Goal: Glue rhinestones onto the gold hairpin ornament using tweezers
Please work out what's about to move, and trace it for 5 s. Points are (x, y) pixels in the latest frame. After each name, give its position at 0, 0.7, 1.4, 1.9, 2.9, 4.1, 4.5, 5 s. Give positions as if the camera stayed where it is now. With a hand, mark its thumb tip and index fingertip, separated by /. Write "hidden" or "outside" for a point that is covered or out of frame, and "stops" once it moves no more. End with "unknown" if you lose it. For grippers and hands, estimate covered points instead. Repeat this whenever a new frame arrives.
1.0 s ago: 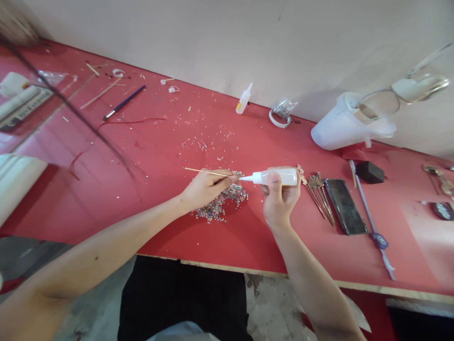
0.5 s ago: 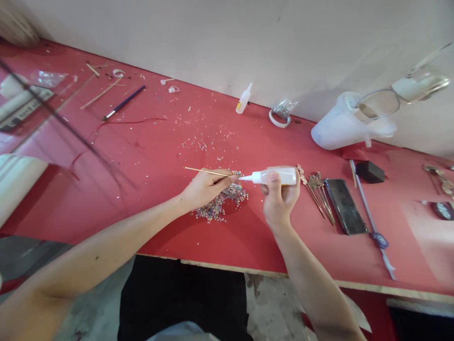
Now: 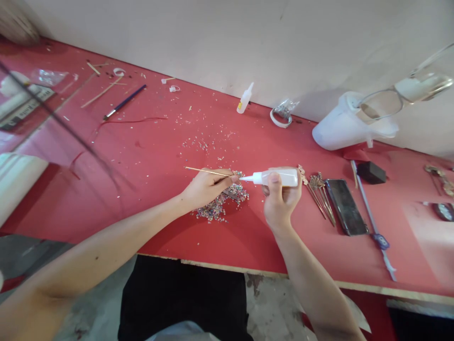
gold ornamental hairpin: (214, 172) (215, 173) (214, 173) (214, 172) (209, 160) (197, 149) (195, 148) (199, 154)
white glue bottle: (274, 178) (273, 178) (273, 179) (275, 178) (267, 167) (258, 169) stops
metal tweezers: hidden hidden hidden hidden (227, 193) (229, 191) (234, 180) (228, 189)
left hand: (238, 177)/(238, 186) (238, 178)/(237, 187) (237, 178)/(237, 187) (238, 178)/(238, 186) (226, 160)/(230, 173) (206, 142)/(210, 151) (204, 141)/(212, 151) (208, 147)/(218, 155)
right hand: (272, 174)/(273, 171) (272, 174)/(273, 172) (273, 174)/(272, 172) (274, 174)/(274, 172) (256, 169)/(267, 159) (226, 191)/(223, 190) (234, 184)/(230, 179) (226, 192)/(224, 189)

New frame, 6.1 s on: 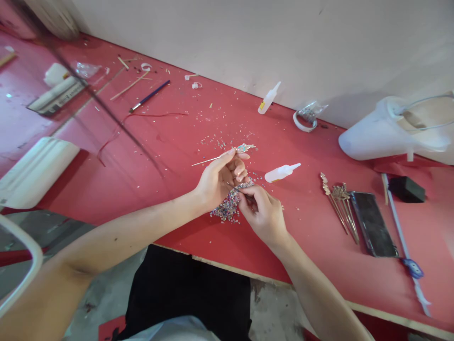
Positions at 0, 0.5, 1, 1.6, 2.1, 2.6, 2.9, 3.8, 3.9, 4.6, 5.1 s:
metal tweezers: (240, 190) (240, 191) (239, 192) (240, 191) (241, 191) (243, 207) (252, 203) (255, 202) (255, 202) (254, 202) (287, 197)
left hand: (235, 150)/(246, 159) (236, 150)/(246, 160) (235, 150)/(246, 159) (235, 150)/(246, 160) (231, 147)/(243, 155) (231, 146)/(242, 154) (235, 150)/(246, 159) (238, 153)/(249, 163) (239, 153)/(249, 163) (239, 153)/(250, 164) (248, 160)/(253, 173)
right hand: (241, 196)/(239, 195) (240, 197)/(238, 197) (240, 197)/(240, 196) (240, 197)/(240, 198) (241, 197)/(239, 195) (238, 207)/(233, 203) (240, 202)/(234, 197) (242, 198)/(237, 194) (241, 198)/(237, 194) (242, 198)/(236, 196) (269, 194)/(269, 189)

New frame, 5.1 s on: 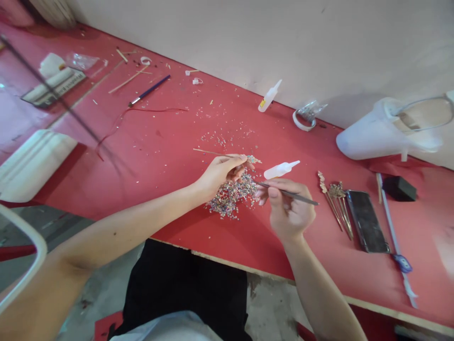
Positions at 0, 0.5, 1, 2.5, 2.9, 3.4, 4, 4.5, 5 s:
gold ornamental hairpin: (227, 155) (234, 162) (234, 162) (220, 143) stops
metal tweezers: (287, 193) (295, 184) (292, 184) (254, 186) (248, 185) (248, 185) (252, 184) (247, 183) (247, 183)
left hand: (248, 156)/(253, 170) (257, 168)/(257, 180) (257, 167)/(258, 181) (232, 138)/(239, 150) (236, 141)/(242, 153) (237, 142)/(243, 154) stops
right hand: (269, 190)/(269, 185) (281, 180)/(282, 178) (278, 181)/(278, 178) (243, 186)/(240, 185) (238, 186)/(235, 185) stops

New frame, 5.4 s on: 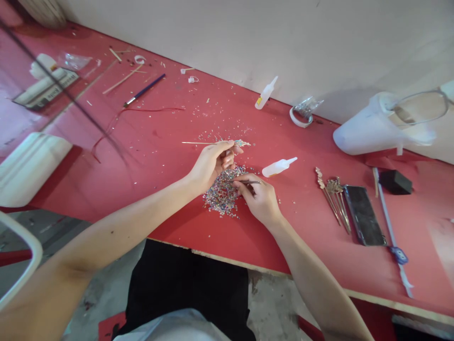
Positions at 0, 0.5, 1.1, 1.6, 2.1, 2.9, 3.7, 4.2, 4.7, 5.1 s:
gold ornamental hairpin: (216, 143) (227, 157) (221, 152) (219, 151) (222, 152) (223, 152) (225, 157) stops
metal tweezers: (245, 182) (257, 186) (239, 188) (241, 187) (242, 186) (242, 186) (271, 175) stops
left hand: (233, 142)/(241, 153) (240, 152)/(247, 161) (232, 146)/(239, 153) (229, 144)/(236, 152) (231, 144)/(239, 154) (232, 145)/(241, 155) (247, 156)/(245, 172) (250, 159)/(247, 172) stops
right hand: (236, 182)/(233, 182) (244, 186)/(240, 184) (241, 192)/(234, 188) (240, 190)/(235, 184) (240, 189)/(235, 186) (239, 188)/(234, 187) (266, 176)/(264, 172) stops

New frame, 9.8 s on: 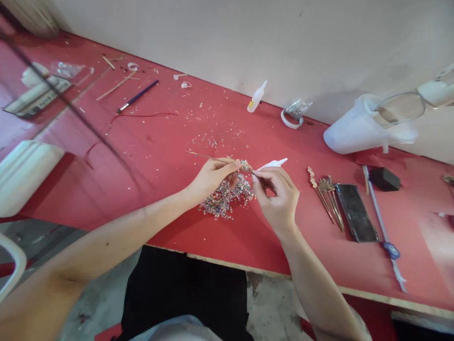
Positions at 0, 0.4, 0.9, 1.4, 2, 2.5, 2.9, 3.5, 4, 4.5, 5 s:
gold ornamental hairpin: (219, 160) (219, 160) (220, 159) (225, 166) (233, 165) (223, 159) (220, 159) (214, 150) (214, 152) (217, 154) (215, 150)
metal tweezers: (262, 179) (263, 180) (262, 180) (261, 179) (255, 186) (253, 182) (248, 175) (246, 179) (243, 194) (249, 185) (240, 187)
left hand: (243, 163)/(237, 180) (243, 164)/(238, 180) (242, 164)/(237, 181) (247, 185)/(230, 199) (240, 180)/(226, 189) (229, 166)/(216, 174) (226, 165)/(212, 174) (219, 159)/(211, 168) (220, 160)/(211, 170) (224, 165)/(214, 174) (222, 161)/(211, 170)
right hand: (257, 179)/(252, 176) (256, 180)/(253, 176) (256, 179)/(253, 177) (253, 175)/(250, 183) (245, 184)/(246, 193) (248, 179)/(237, 182) (245, 174)/(235, 166) (237, 181)/(236, 178) (236, 196)/(233, 195) (240, 187)/(240, 186) (234, 187)/(233, 184)

